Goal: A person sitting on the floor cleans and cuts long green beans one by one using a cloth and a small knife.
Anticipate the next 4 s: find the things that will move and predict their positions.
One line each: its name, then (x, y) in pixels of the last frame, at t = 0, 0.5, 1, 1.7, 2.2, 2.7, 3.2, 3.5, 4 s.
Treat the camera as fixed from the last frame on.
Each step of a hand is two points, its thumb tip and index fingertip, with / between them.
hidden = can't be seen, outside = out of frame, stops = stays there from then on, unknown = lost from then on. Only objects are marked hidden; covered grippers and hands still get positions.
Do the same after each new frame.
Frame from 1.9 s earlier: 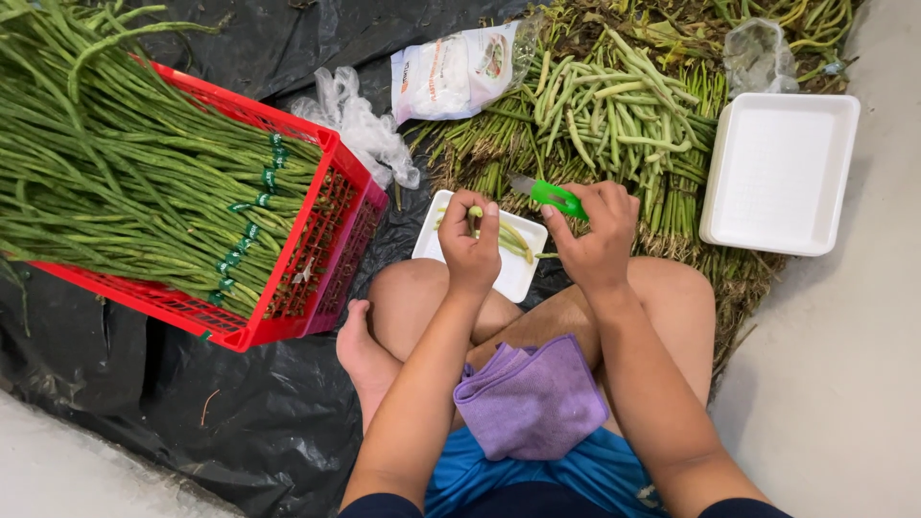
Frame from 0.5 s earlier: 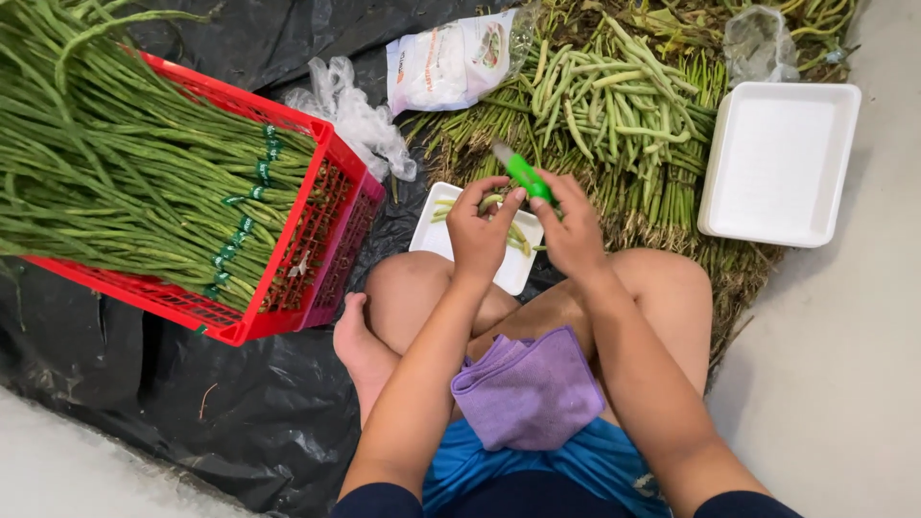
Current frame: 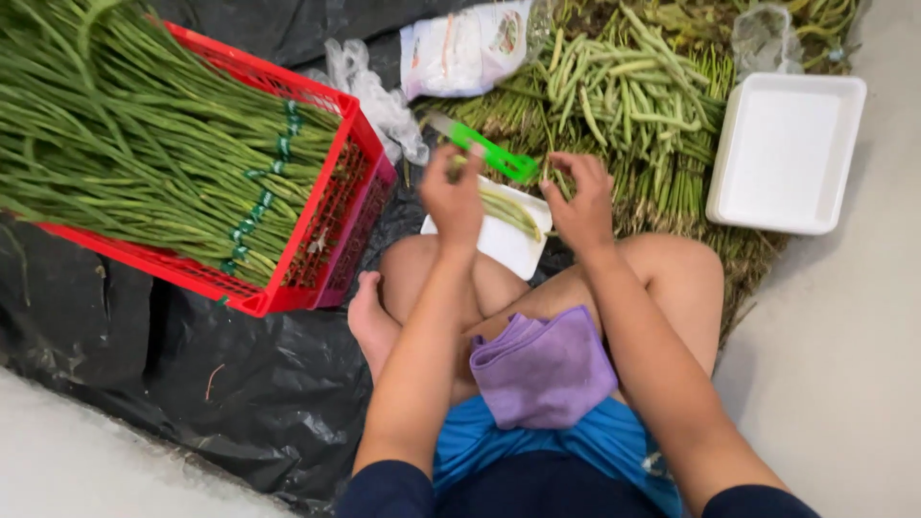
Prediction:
green utility knife: (485, 148) (400, 143) (400, 134) (422, 145) (458, 163) (539, 146) (545, 159) (535, 192) (535, 192)
green bean piece: (458, 164) (381, 164) (385, 160) (407, 165) (438, 172) (439, 194) stops
left hand: (478, 150)/(470, 150) (403, 138)/(398, 143) (405, 140)/(404, 144) (432, 141)/(427, 144) (467, 158)/(462, 159) (422, 166)/(432, 142) (418, 168)/(421, 144) stops
right hand: (544, 181)/(549, 157) (503, 198)/(504, 187) (510, 200)/(508, 189) (504, 194)/(505, 185) (477, 201)/(473, 175) (564, 168)/(571, 159) (574, 176)/(591, 158) (529, 353)/(528, 318) (590, 314)/(583, 325)

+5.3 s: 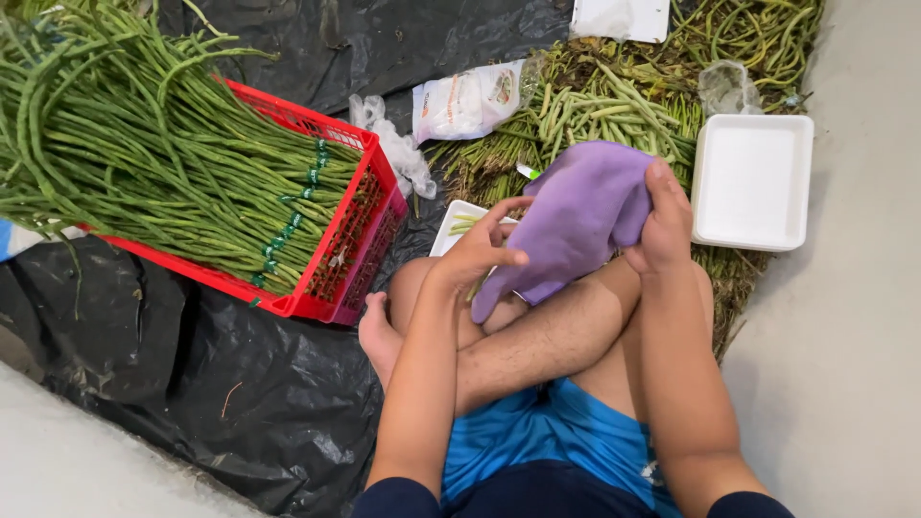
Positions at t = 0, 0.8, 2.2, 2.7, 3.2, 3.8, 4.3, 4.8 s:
purple cloth: (578, 219) (496, 227) (544, 269) (533, 232) (567, 228) (597, 235) (586, 234) (583, 249)
green bean piece: hidden (453, 185) (513, 236) (462, 205) (443, 209) (467, 236) (456, 233) (446, 245)
left hand: (525, 261)/(526, 198) (483, 197)/(462, 161) (519, 265)/(537, 227) (473, 221)/(475, 201) (457, 224)/(459, 206) (482, 253)/(482, 236) (478, 245)/(472, 231) (474, 267)/(460, 252)
right hand: (659, 163)/(646, 175) (554, 220)/(541, 228) (568, 238)/(586, 246) (619, 222)/(612, 205) (717, 201)/(706, 204) (756, 213)/(742, 199) (737, 201)/(786, 147) (682, 193)/(672, 189)

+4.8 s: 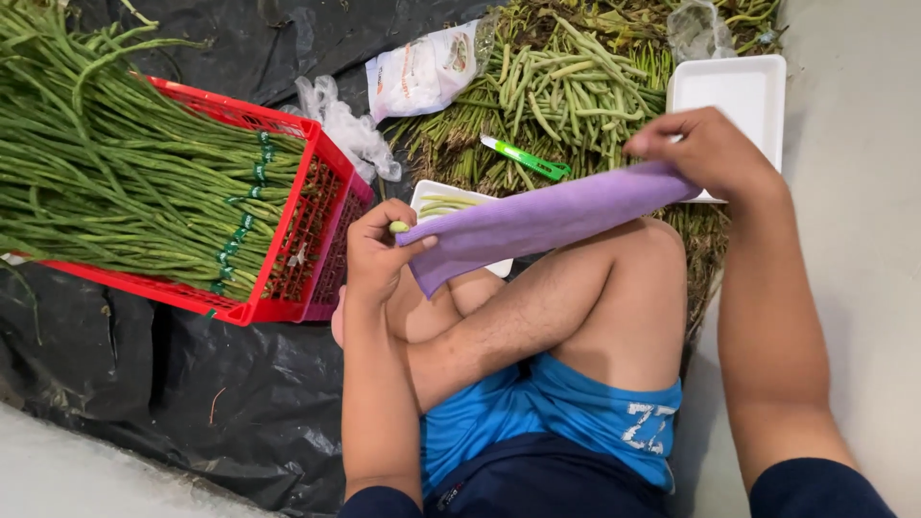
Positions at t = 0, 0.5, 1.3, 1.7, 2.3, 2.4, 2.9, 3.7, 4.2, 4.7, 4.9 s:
purple cloth: (544, 217) (500, 216) (505, 206) (528, 205) (535, 206) (534, 209) (534, 211) (522, 204) (575, 216) (623, 229) (671, 226)
green bean piece: (399, 227) (342, 229) (365, 242) (399, 251) (400, 253) (398, 254) (396, 254) (385, 235) (446, 279) (464, 258) (472, 266)
left hand: (431, 247)/(413, 233) (382, 242)/(356, 237) (415, 245)/(379, 251) (441, 263)/(407, 264) (442, 265)/(408, 266) (440, 264)/(405, 266) (431, 271)/(404, 264) (416, 244)/(398, 240) (448, 302)/(456, 283) (465, 279)/(470, 260) (473, 286)/(478, 267)
right hand: (641, 148)/(631, 144) (648, 208)/(619, 181) (652, 158)/(645, 155) (667, 148)/(659, 147) (674, 138)/(677, 136) (679, 139)/(686, 135) (684, 146)/(687, 130) (657, 156)/(637, 128) (706, 170)/(694, 165) (775, 196)/(773, 193) (842, 204)/(850, 212)

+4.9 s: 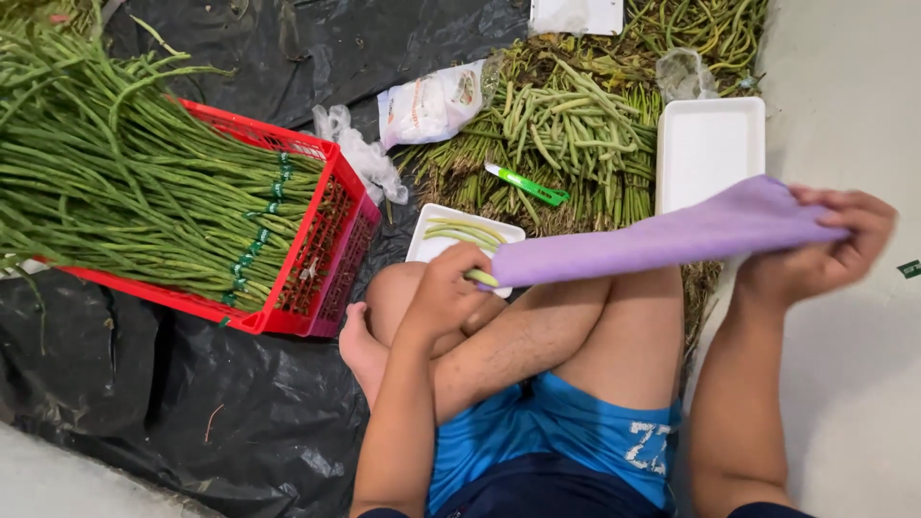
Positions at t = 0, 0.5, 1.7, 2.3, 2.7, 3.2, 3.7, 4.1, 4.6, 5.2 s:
purple cloth: (669, 237) (668, 229) (658, 301) (598, 287) (599, 295) (622, 306) (642, 326) (612, 333) (514, 293) (478, 217)
green bean piece: (481, 276) (480, 257) (495, 291) (504, 285) (511, 281) (520, 275) (515, 306) (497, 309) (457, 247) (402, 181)
left hand: (481, 295)/(487, 276) (489, 264)/(487, 254) (507, 296)/(509, 285) (506, 281)/(515, 267) (518, 287)/(518, 285) (536, 285)/(534, 273) (546, 321)/(535, 307) (529, 354)/(525, 310) (478, 274)/(481, 252) (424, 180)/(423, 166)
right hand: (823, 218)/(831, 223) (824, 222)/(829, 223) (756, 321)/(755, 326) (505, 256)/(497, 248) (521, 269)/(529, 267) (548, 252)/(554, 251) (544, 276)/(569, 291) (528, 299)/(542, 301) (502, 212)/(520, 162) (513, 205)/(512, 198)

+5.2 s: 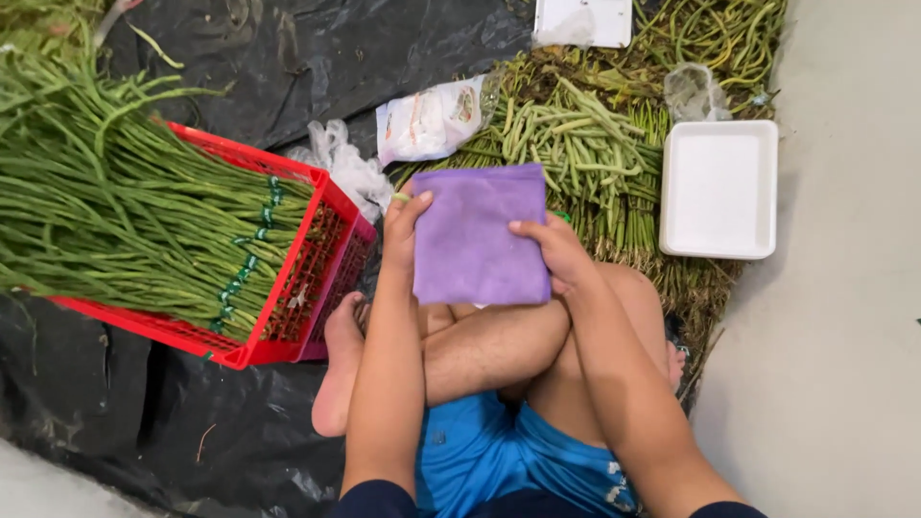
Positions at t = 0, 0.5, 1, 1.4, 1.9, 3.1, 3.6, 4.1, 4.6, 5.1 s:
purple cloth: (481, 236) (509, 203) (559, 193) (513, 196) (565, 190) (555, 193) (574, 189) (583, 184) (606, 184) (505, 238)
green bean piece: (401, 197) (421, 197) (441, 197) (488, 202) (543, 207) (540, 208) (553, 208) (556, 207) (542, 199) (542, 217)
left hand: (424, 198)/(424, 181) (453, 195)/(451, 174) (439, 186)/(439, 174) (504, 208)/(515, 201) (532, 222)/(536, 225) (529, 218)/(536, 231) (534, 226)/(536, 240) (532, 229)/(538, 244) (516, 229)/(527, 245) (498, 255)/(514, 260)
right hand: (517, 225)/(518, 216) (561, 203)/(566, 176) (578, 209)/(582, 196) (494, 223)/(507, 198) (553, 195)/(600, 172) (548, 195)/(583, 168) (568, 188)/(602, 170) (580, 183)/(614, 166) (605, 174)/(636, 168) (496, 250)/(519, 230)

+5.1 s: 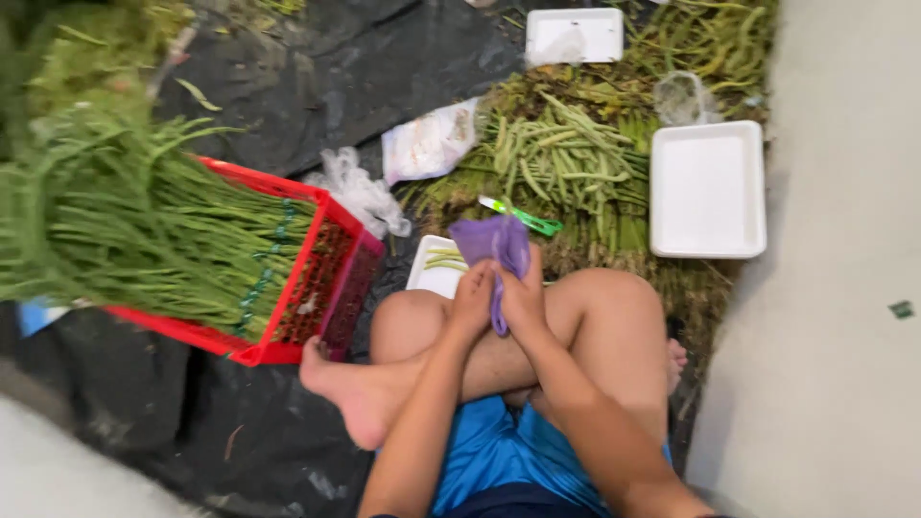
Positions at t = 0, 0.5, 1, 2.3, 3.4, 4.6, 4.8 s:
purple cloth: (495, 252) (520, 275) (539, 263) (497, 259) (495, 252) (495, 264) (495, 267)
green bean piece: (527, 230) (526, 248) (528, 278) (496, 247) stops
left hand: (492, 269)/(508, 273) (510, 291)/(527, 298) (513, 297)/(524, 303) (484, 280)/(496, 293) (488, 272)/(497, 290) (488, 274)/(499, 283) (491, 278)/(503, 286)
right hand: (487, 263)/(508, 243) (517, 288)/(542, 258) (542, 266)/(563, 246) (504, 264)/(514, 243) (496, 254)/(504, 238) (497, 275)/(505, 248) (497, 280)/(506, 252)

